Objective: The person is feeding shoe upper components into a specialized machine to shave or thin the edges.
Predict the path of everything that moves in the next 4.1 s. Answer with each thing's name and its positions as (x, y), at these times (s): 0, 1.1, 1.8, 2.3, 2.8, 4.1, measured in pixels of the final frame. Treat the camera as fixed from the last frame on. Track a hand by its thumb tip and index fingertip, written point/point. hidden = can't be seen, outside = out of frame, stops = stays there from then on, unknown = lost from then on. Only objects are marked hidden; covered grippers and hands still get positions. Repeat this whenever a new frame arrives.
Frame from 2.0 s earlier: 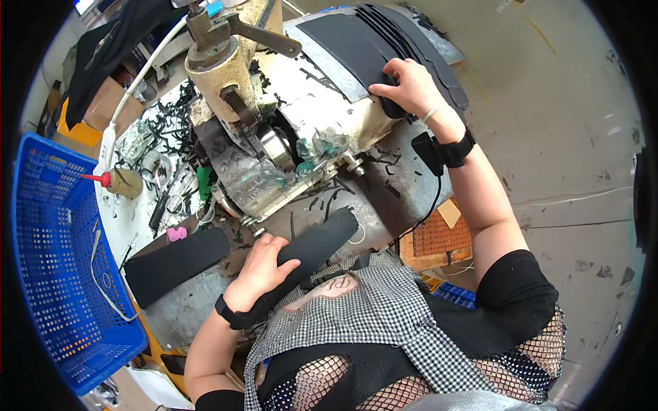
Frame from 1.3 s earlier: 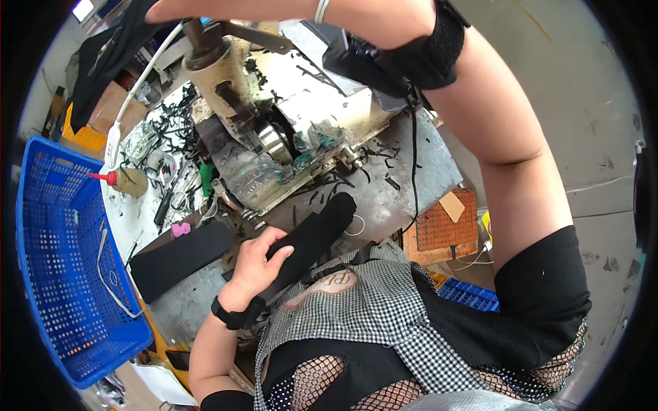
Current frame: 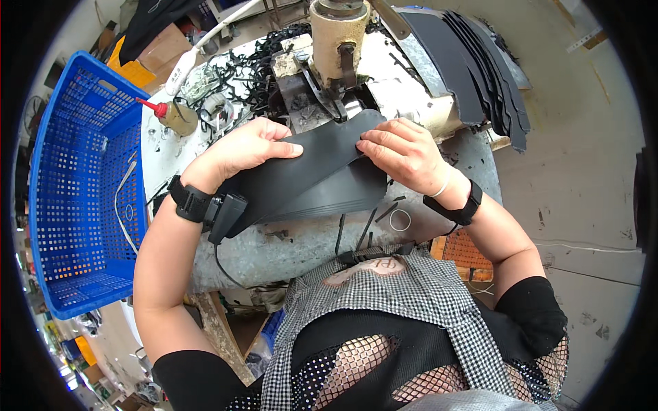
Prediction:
left hand: (294, 154)/(291, 156) (301, 160)/(295, 160) (308, 155)/(305, 150) (306, 137)/(297, 147) (294, 158)/(293, 157) (298, 166)/(299, 161)
right hand: (378, 158)/(365, 144) (482, 73)/(483, 59) (457, 89)/(453, 77) (408, 172)/(390, 114) (489, 88)/(488, 76) (445, 92)/(457, 52)

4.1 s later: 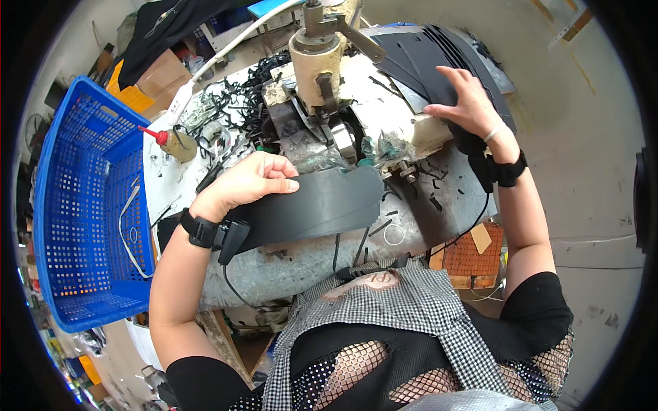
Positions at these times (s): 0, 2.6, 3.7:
right hand: (431, 108)/(440, 67) (424, 118)/(426, 106) (370, 193)/(359, 171)

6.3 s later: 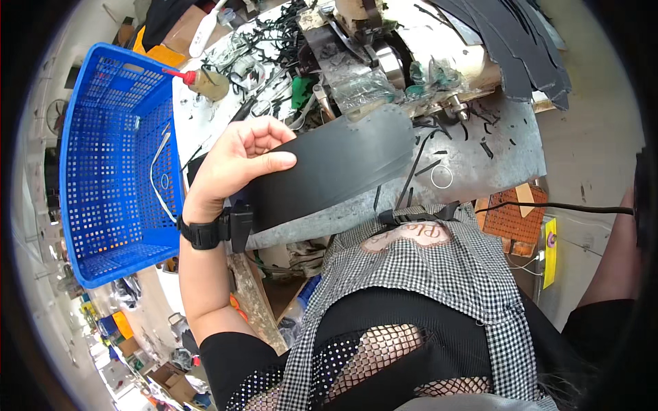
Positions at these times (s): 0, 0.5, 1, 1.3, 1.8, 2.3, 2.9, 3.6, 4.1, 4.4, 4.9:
thin stack of black shoe upper pieces: (329, 166) (335, 143) (343, 129) (347, 116) (346, 117) (345, 115) (345, 124) (347, 114) (340, 109) (417, 66) hidden
left hand: (294, 159)/(295, 144) (308, 129)/(309, 125) (317, 108)/(308, 118) (337, 90)/(322, 100) (335, 91)/(325, 99) (337, 83)/(321, 94) (323, 98)/(321, 103) (334, 99)/(335, 100) (345, 89)/(335, 83) (344, 84)/(330, 76) (454, 90)/(451, 94)

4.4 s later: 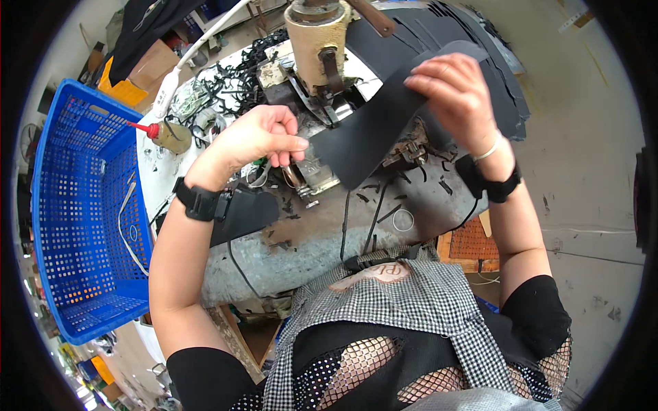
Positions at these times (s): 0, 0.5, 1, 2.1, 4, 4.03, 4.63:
thick stack of black shoe upper pieces: (452, 46) (452, 46) (492, 70) (474, 67) (586, 233) (579, 237) (375, 249)
left hand: (305, 145)/(291, 136) (414, 142)/(411, 142) (442, 103)/(446, 108) (447, 82)/(390, 60) (524, 197)/(523, 136) (514, 215)/(519, 145) (331, 247)/(356, 191)
right hand: (431, 92)/(420, 82) (469, 66)/(479, 55) (496, 79)/(501, 69) (471, 38)/(466, 45) (537, 174)/(528, 129) (529, 178)/(521, 131) (451, 196)/(436, 161)

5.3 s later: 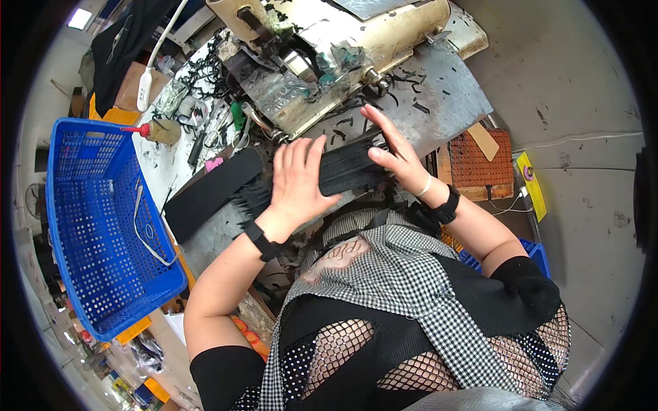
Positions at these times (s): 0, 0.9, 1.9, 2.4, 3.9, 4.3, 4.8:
thick stack of black shoe upper pieces: (331, 173) (315, 184) (304, 188) (304, 179) (332, 213) (429, 241) (535, 262)
white rubber band: (388, 145) (388, 145) (388, 145) (390, 141) hidden hidden (544, 280)
left hand: (334, 194)/(322, 136) (317, 220)/(274, 169) (297, 212)/(255, 169) (310, 197)/(296, 157) (290, 257)/(331, 207) (428, 256)/(452, 207) (533, 272)/(536, 253)
right hand: (371, 149)/(371, 106) (367, 152)/(360, 122) (344, 154)/(344, 116) (394, 136)/(400, 129) (380, 193)/(347, 203) (516, 295)/(549, 234) (486, 328)/(496, 319)

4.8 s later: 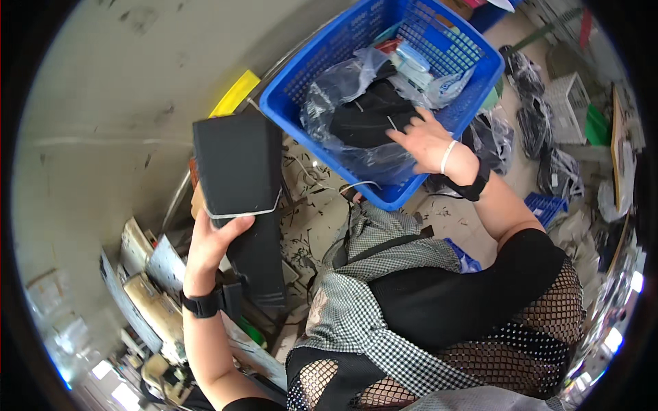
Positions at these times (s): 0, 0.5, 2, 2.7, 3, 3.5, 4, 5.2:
thick stack of black shoe upper pieces: (245, 200) (389, 132) hidden hidden hidden hidden hidden hidden
neat stack of black shoe upper pieces: (283, 391) (283, 391) (283, 391) (283, 391) (283, 391) (283, 391) (283, 386) (288, 374)
white rubber band: (245, 213) (393, 129) hidden hidden hidden hidden hidden hidden
left hand: (251, 216)/(239, 188) (393, 135)/(380, 108) (312, 372)/(315, 369) (315, 372)/(317, 369) (312, 373)/(315, 370) (310, 399)/(317, 406) (297, 391)/(307, 400) (309, 380)/(311, 392)
right hand: (412, 158)/(398, 140) (424, 183)/(424, 181) (251, 399)/(239, 400) outside/(159, 405) (167, 409)/(160, 402) outside (269, 373)/(249, 370) (257, 348)/(255, 363)

